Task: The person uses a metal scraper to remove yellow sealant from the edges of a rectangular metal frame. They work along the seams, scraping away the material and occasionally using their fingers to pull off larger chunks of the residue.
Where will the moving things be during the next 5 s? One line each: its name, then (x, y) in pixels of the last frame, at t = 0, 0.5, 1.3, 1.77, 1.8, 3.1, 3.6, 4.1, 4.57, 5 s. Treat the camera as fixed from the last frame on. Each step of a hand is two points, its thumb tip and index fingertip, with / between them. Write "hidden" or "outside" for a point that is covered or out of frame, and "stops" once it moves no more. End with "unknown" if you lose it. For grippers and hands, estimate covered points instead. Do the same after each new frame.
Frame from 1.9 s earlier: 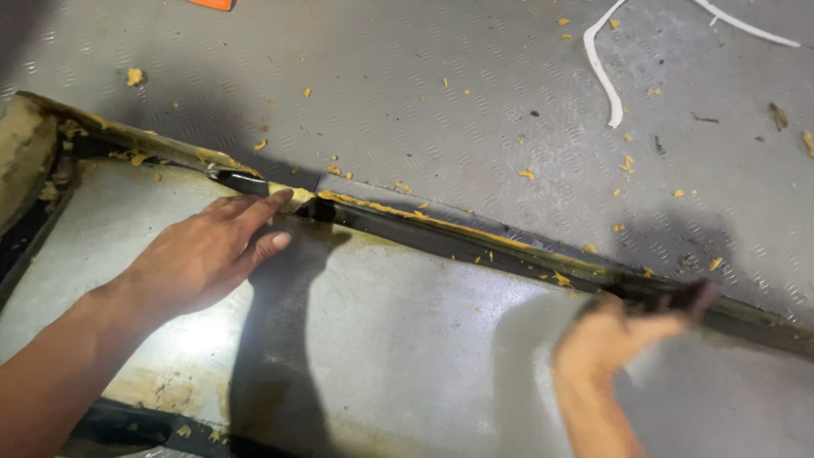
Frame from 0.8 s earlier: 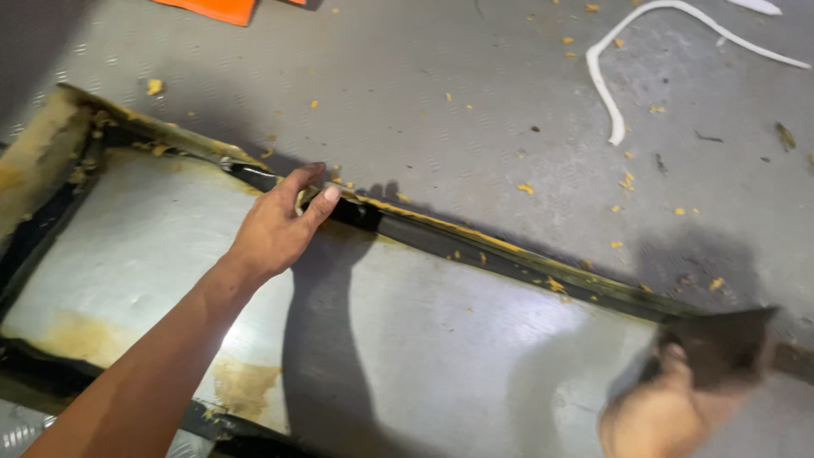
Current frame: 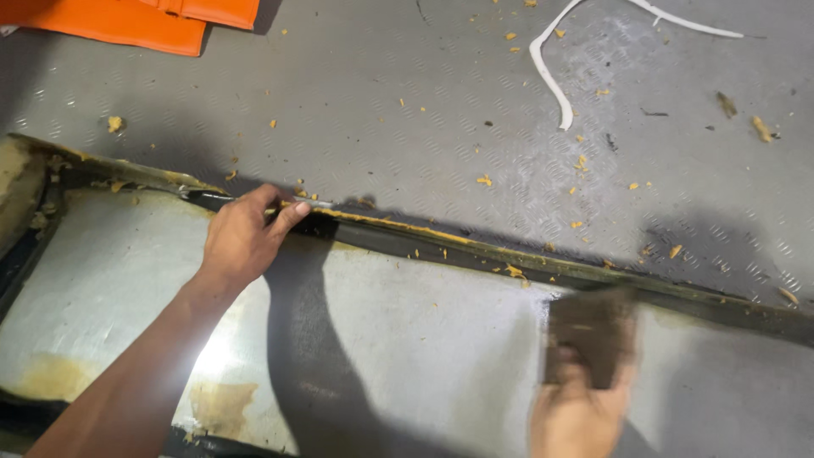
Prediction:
flat metal scraper: (589, 336) (541, 256) (682, 344) (512, 247) (496, 248) (603, 256) (418, 251) (568, 313) (738, 299) (476, 266)
left hand: (306, 212)/(286, 210) (302, 209)/(282, 208) (280, 205)/(279, 206) (231, 189)/(282, 207) (227, 188)/(280, 205) (264, 205)/(277, 207) (223, 189)/(277, 196) (281, 212)/(276, 200) (294, 208)/(278, 208) (299, 212)/(283, 212)
right hand: (555, 358)/(606, 316) (492, 263)/(568, 251) (592, 336)/(632, 307) (462, 263)/(533, 245) (444, 262)/(515, 240) (552, 265)/(618, 242) (379, 281)/(428, 237) (592, 332)/(603, 295) (710, 293)/(777, 284) (459, 282)/(507, 242)

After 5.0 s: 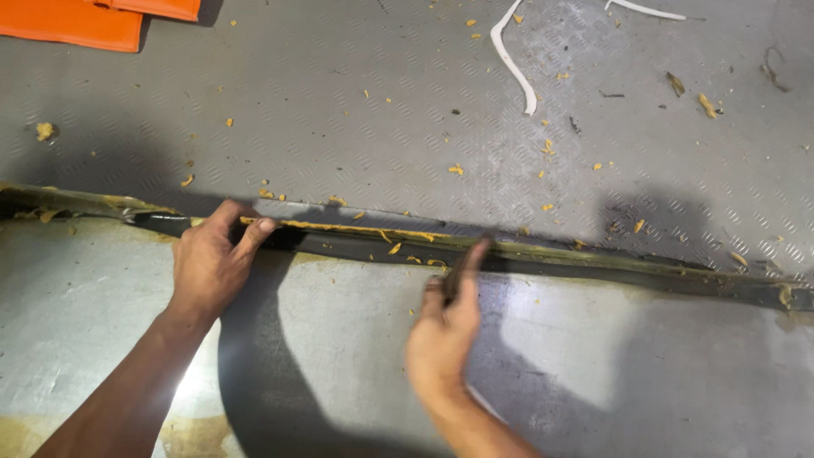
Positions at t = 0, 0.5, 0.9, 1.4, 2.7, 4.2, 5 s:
flat metal scraper: (460, 271) (366, 309) (192, 291) (291, 249) (257, 249) (313, 265) (345, 268)
left hand: (271, 221)/(254, 220) (381, 399)/(332, 299) (225, 312)/(211, 283) (326, 253)/(271, 215) (290, 272)/(251, 234) (331, 276)/(286, 230) (361, 285)/(331, 242)
right hand: (444, 288)/(491, 246) (378, 346)/(382, 289) (367, 377)/(348, 312) (590, 203)/(585, 197) (562, 248)/(552, 248) (557, 261)/(549, 257) (559, 259)/(550, 255)

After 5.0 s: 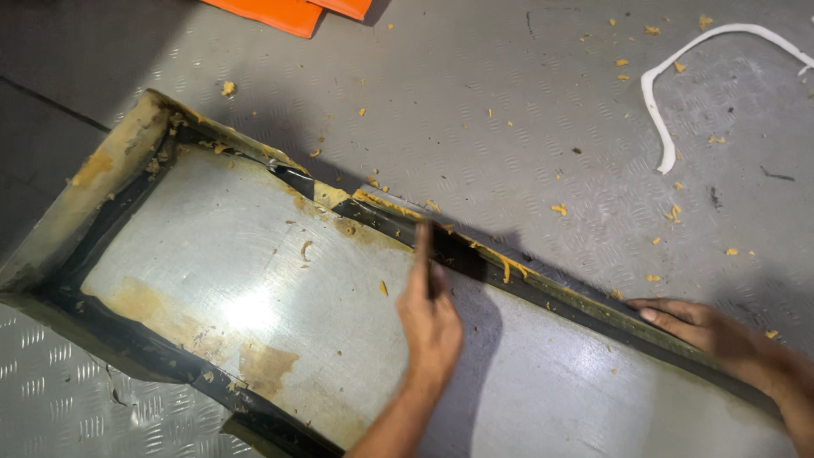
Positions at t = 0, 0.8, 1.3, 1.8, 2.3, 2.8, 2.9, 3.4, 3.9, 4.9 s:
flat metal scraper: (429, 257) (495, 279) (431, 273) (549, 332) (564, 318) (493, 269) (494, 271) (557, 324) (534, 332) (352, 305)
left hand: (438, 277)/(424, 230) (484, 307)/(475, 250) (456, 313)/(434, 255) (553, 342)/(546, 293) (556, 336)/(555, 285) (504, 286)/(476, 239) (505, 288)/(481, 241) (556, 334)/(546, 289) (548, 342)/(525, 289) (350, 321)/(360, 307)
right hand: (643, 321)/(634, 314) (636, 316)/(627, 311) (640, 314)/(628, 309) (639, 316)/(628, 316) (624, 302)/(616, 305) (630, 301)/(621, 304) (629, 304)/(622, 308) (637, 309)/(629, 308) (637, 305)/(625, 305) (686, 296)/(692, 275)

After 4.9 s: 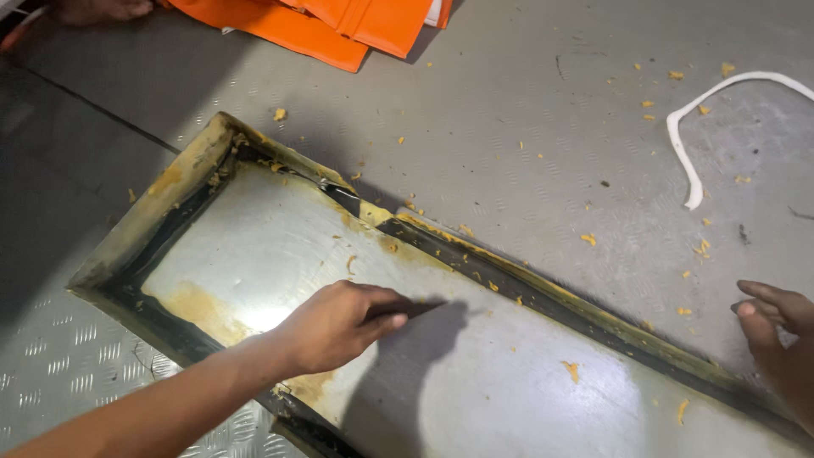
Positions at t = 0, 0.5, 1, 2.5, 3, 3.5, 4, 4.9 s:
flat metal scraper: (407, 310) (574, 366) (606, 378) (456, 275) (458, 282) (392, 241) (397, 236) (420, 214)
left hand: (408, 325)/(413, 312) (499, 402)/(520, 362) (432, 291)/(443, 267) (386, 190)/(425, 222) (403, 264)/(407, 248) (393, 253)/(393, 227) (402, 253)/(399, 226) (423, 224)/(417, 229)
right hand: (724, 314)/(728, 294) (555, 388)/(555, 365) (582, 383)/(614, 364) (439, 275)/(454, 254) (454, 298)/(458, 278) (509, 246)/(508, 227) (536, 226)/(545, 220) (444, 206)/(441, 225)

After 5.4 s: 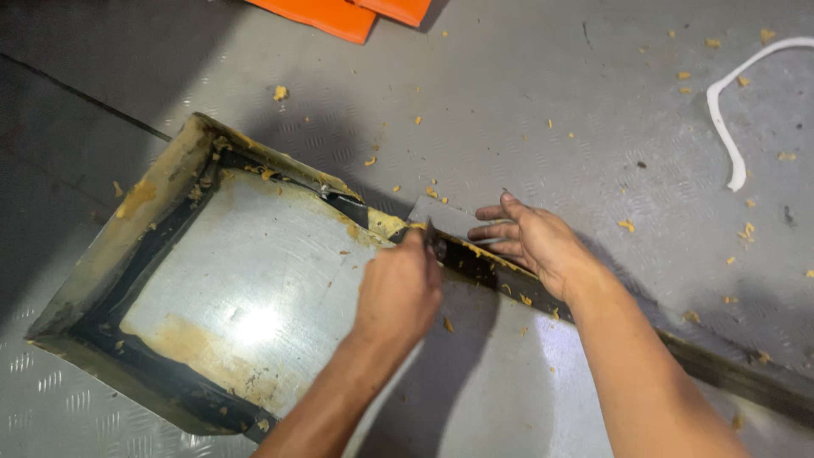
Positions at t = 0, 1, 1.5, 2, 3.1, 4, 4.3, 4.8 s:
flat metal scraper: (432, 242) (483, 260) (442, 256) (422, 252) (507, 330) (513, 280) (506, 282) (499, 270)
left hand: (429, 252)/(422, 258) (482, 285)/(478, 271) (438, 268)/(432, 267) (432, 269)/(424, 266) (471, 318)/(461, 275) (401, 265)/(412, 219) stops
right hand: (506, 200)/(475, 216) (532, 192)/(497, 204) (534, 200)/(499, 213) (536, 199)/(502, 211) (514, 357)/(520, 320) (528, 300)/(528, 269) (520, 300)/(522, 268) (512, 300)/(512, 267)

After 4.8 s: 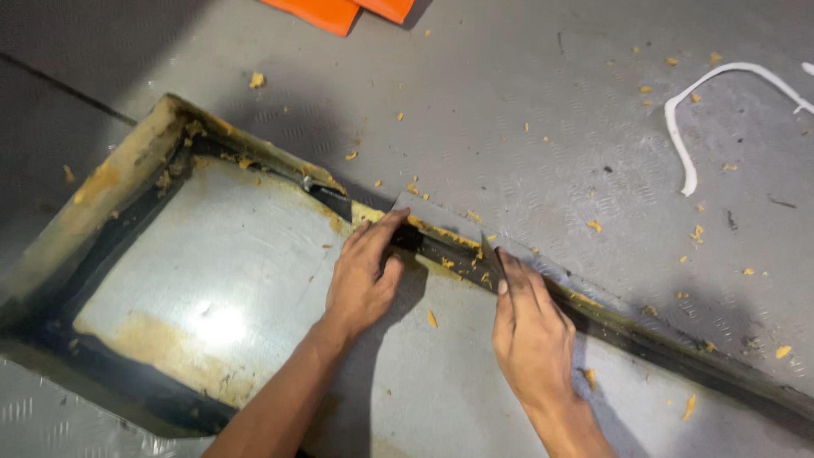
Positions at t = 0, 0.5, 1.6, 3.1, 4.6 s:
flat metal scraper: (495, 267) (500, 264) (496, 263) (480, 276) (489, 273)
right hand: (507, 297)/(508, 264) (512, 294)/(514, 263) (508, 287)/(508, 255) (498, 288)/(494, 259) (490, 281)/(487, 250)

